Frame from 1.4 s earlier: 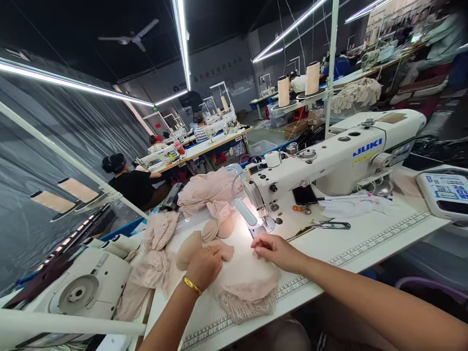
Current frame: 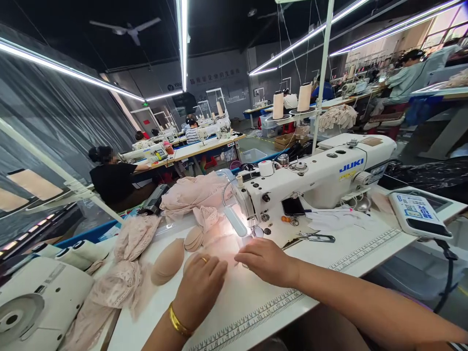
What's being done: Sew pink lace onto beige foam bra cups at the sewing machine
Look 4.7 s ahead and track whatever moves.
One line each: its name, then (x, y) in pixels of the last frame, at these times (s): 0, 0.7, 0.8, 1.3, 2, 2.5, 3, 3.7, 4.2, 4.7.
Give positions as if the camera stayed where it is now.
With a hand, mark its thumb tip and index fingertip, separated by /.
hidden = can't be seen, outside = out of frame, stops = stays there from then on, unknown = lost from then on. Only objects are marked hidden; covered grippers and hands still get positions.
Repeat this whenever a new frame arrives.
pink lace piece: (223, 257) (218, 259) (218, 259) (219, 258) (219, 241) (220, 241) (216, 240) (229, 281) (236, 283) (240, 277)
beige foam bra cup: hidden hidden hidden hidden hidden hidden hidden (236, 291) (246, 284) (249, 278)
left hand: (224, 271)/(223, 281) (246, 253)/(248, 262) (246, 253)/(249, 259) (250, 251)/(254, 253) (249, 242)/(254, 240) (250, 241)/(255, 241) (240, 235)/(246, 239) (231, 282)/(229, 265) (227, 280)/(229, 265) (232, 268)/(235, 257)
right hand: (246, 258)/(239, 263) (266, 246)/(262, 254) (267, 246)/(261, 253) (268, 246)/(260, 252) (270, 242)/(264, 246) (271, 243)/(266, 247) (268, 242)/(264, 247) (248, 302)/(237, 284) (256, 285)/(255, 247) (258, 275)/(259, 247)

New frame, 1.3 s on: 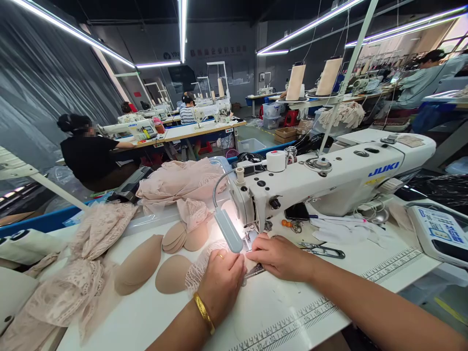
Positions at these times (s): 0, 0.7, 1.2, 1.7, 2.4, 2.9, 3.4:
pink lace piece: (203, 268) (205, 244) (205, 244) (200, 244) (211, 313) (221, 316) (227, 307)
beige foam bra cup: hidden hidden hidden hidden (220, 329) (234, 320) (240, 310)
left hand: (242, 263)/(246, 264) (241, 249)/(247, 247) (243, 249)/(248, 249) (231, 240)/(237, 244) (213, 322)/(214, 286) (208, 322)/(214, 289) (217, 303)/(223, 277)
right hand: (263, 256)/(254, 262) (265, 250)/(257, 253) (267, 252)/(260, 256) (264, 251)/(258, 256) (235, 349)/(222, 313) (249, 329)/(249, 261) (252, 311)/(254, 260)

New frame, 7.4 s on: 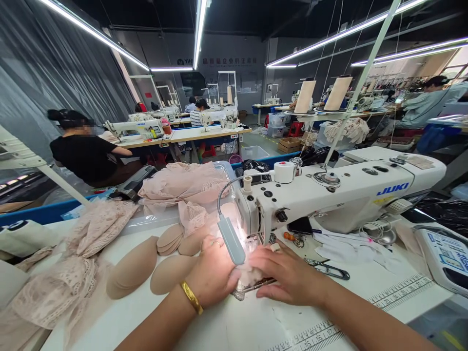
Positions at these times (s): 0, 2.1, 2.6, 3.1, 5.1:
beige foam bra cup: (245, 267) (246, 271) (245, 275) (241, 276) (250, 269)
left hand: (235, 271)/(242, 263) (236, 262)/(244, 262) (241, 270)/(251, 265) (242, 268)/(249, 270) (236, 263)/(247, 263)
right hand: (257, 283)/(253, 266) (261, 255)/(258, 259) (263, 265)/(255, 267) (262, 268)/(256, 271) (269, 249)/(273, 256)

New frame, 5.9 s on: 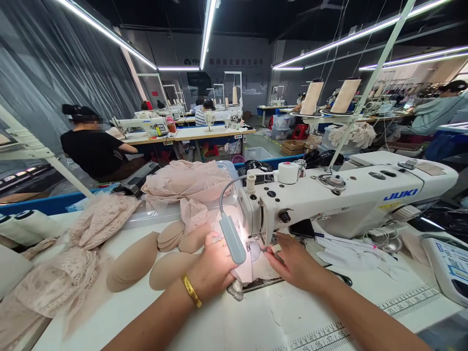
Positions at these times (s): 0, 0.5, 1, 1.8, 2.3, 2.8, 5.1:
pink lace piece: (249, 263) (237, 248) (237, 253) (210, 235) (205, 230) hidden outside
beige foam bra cup: (250, 267) (239, 251) (239, 257) (213, 237) (203, 229) hidden hidden
left hand: (235, 265)/(245, 263) (244, 280)/(247, 286) unknown
right hand: (270, 252)/(274, 261) (270, 273)/(267, 282) (265, 259)/(258, 263) (263, 259)/(255, 260) (264, 258)/(256, 259) (263, 257)/(256, 257) unknown

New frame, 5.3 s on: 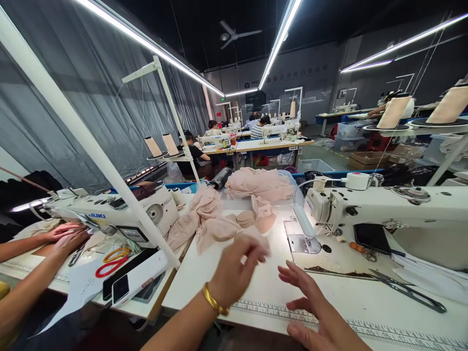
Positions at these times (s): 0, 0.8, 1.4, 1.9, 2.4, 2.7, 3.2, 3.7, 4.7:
pink lace piece: (219, 230) (278, 271) (286, 295) (290, 268) (287, 256) (298, 279) (301, 298) (293, 288) (310, 308)
beige foam bra cup: (250, 237) (250, 237) (250, 237) (250, 237) (250, 237) (250, 237) (250, 237) (253, 238) (286, 294)
thread snips: hidden (364, 268) (305, 270) (370, 266) (384, 264) stops
left hand: (255, 248)/(257, 254) (289, 275)/(291, 273) (323, 312)/(314, 270) unknown
right hand: (289, 312)/(281, 268) (393, 273)/(387, 274) (313, 271)/(315, 278) (378, 276)/(372, 269) (312, 261)/(311, 267) (316, 264)/(310, 266) (312, 268)/(308, 267) (306, 258)/(304, 257) (313, 270)/(307, 261)

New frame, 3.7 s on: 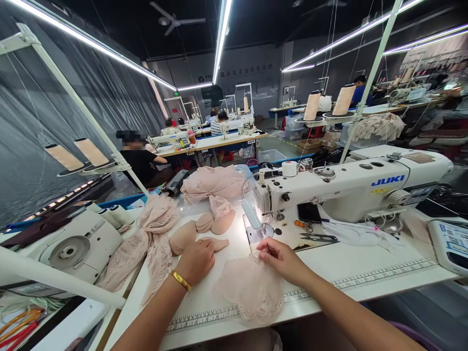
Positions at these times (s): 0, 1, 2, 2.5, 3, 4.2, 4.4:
pink lace piece: (252, 286) (265, 303) (236, 235) (235, 236) (236, 235) (235, 222) (234, 221)
beige foam bra cup: (214, 245) (244, 297) hidden hidden hidden hidden hidden
left hand: (210, 253)/(214, 254) (253, 280)/(255, 262) (250, 245)/(251, 254) (255, 245)/(256, 250) (257, 243)/(257, 250) (257, 231)/(262, 232) (255, 231)/(262, 230)
right hand: (259, 254)/(259, 252) (262, 266)/(257, 258) (272, 244)/(264, 252) (273, 243)/(267, 249) (275, 244)/(268, 248) (279, 240)/(276, 244) (277, 238)/(275, 244)

